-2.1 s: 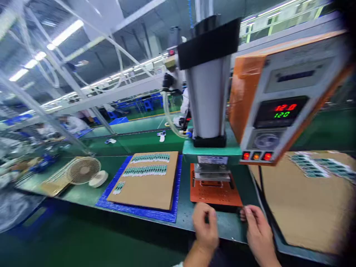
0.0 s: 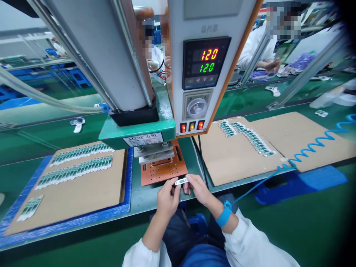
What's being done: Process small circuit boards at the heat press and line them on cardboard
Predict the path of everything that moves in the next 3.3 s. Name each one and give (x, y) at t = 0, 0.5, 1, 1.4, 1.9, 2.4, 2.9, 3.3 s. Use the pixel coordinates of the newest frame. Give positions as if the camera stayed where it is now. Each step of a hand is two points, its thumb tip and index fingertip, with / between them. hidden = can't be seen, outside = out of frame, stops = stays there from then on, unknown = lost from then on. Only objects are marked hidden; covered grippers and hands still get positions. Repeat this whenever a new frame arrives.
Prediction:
small green circuit board in white housing: (181, 181) (181, 181) (181, 181) (180, 182) (179, 182) (175, 189) (29, 212) (20, 213)
left hand: (177, 185)/(178, 179) (178, 186)/(178, 179) (178, 186)/(178, 179) (178, 186)/(178, 179) (177, 186)/(177, 180) (170, 192)/(173, 190) (40, 213)/(42, 205) (46, 207)/(45, 203)
right hand: (186, 174)/(186, 189) (186, 175)/(186, 189) (186, 175)/(186, 189) (184, 176)/(185, 190) (184, 176)/(185, 189) (184, 180)/(185, 191) (180, 183)/(185, 193) (180, 184)/(185, 194)

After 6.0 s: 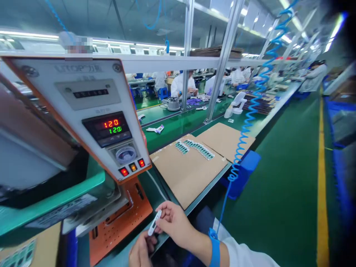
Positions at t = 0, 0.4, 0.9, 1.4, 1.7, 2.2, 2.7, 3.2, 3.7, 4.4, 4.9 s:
white oblong plastic housing: (155, 222) (145, 234) (140, 238) (141, 237) (141, 236) (145, 243) (197, 189) (190, 192) (190, 190) (186, 192) (183, 194)
thin green circuit board strip: hidden hidden hidden hidden hidden hidden (198, 189) (190, 192) (190, 190) (187, 192) (185, 193)
right hand: (153, 221)/(157, 212) (146, 228)/(152, 233) (140, 233)/(148, 246) (140, 230)/(149, 245) (140, 232)/(148, 244) (147, 233)/(153, 247) (197, 190)/(194, 188) (197, 188)/(193, 189) (194, 192)/(191, 191) (194, 191)/(191, 191) (188, 194)/(184, 191)

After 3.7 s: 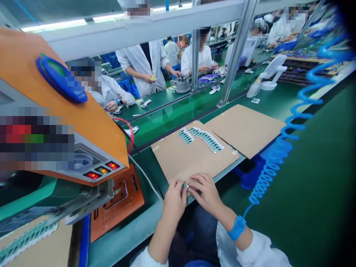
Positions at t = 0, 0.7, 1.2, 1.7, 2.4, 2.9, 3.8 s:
white oblong plastic housing: (186, 185) (182, 188) (179, 189) (177, 191) (180, 187) (181, 186) (182, 185)
thin green circuit board strip: (186, 185) (183, 187) (180, 188) (179, 189) (185, 179) stops
left hand: (184, 188)/(188, 185) (185, 189)/(188, 187) (175, 192)/(176, 183) (175, 191)/(177, 184) (175, 192)/(178, 187) stops
right hand: (191, 188)/(187, 186) (190, 187)/(188, 187) (183, 190)/(180, 186) (183, 189)/(179, 187) (187, 179)/(184, 180) (185, 185)/(181, 184) (186, 185)/(182, 182)

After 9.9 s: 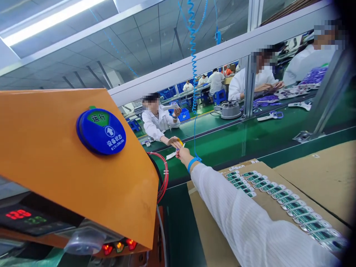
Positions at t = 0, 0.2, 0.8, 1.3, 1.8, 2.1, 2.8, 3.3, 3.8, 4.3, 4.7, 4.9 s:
white oblong plastic housing: hidden outside outside (225, 230) (224, 223) (229, 226) (230, 232) (234, 236) stops
small wooden-handled brush: hidden (196, 146) outside (261, 232) (243, 223) (248, 231) (248, 233) stops
right hand: (175, 145)/(175, 147) (189, 144)/(188, 146) outside (259, 229)/(254, 234) (240, 220)/(238, 223) (240, 228)/(235, 226) (241, 230)/(239, 229) (241, 231)/(238, 231) (241, 232)/(239, 233) stops

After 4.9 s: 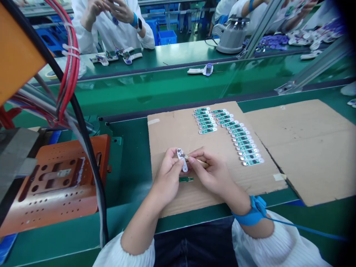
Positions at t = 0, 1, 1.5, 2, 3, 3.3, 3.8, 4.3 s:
small wooden-handled brush: (197, 161) (197, 162) (197, 162) (197, 161) (206, 152) (208, 150) (205, 154) (203, 159)
left hand: (188, 156)/(184, 156) (188, 157)/(184, 157) (188, 157)/(184, 157) (188, 156)/(184, 156) (186, 158)/(189, 160) (185, 158)/(188, 161) (179, 153)/(185, 150) (179, 153)/(187, 153)
right hand: (189, 160)/(188, 160) (189, 159)/(189, 161) (190, 159)/(189, 161) (190, 159)/(189, 160) (200, 149)/(198, 144) (201, 149)/(199, 140) (198, 153)/(195, 154) (198, 157)/(193, 157)

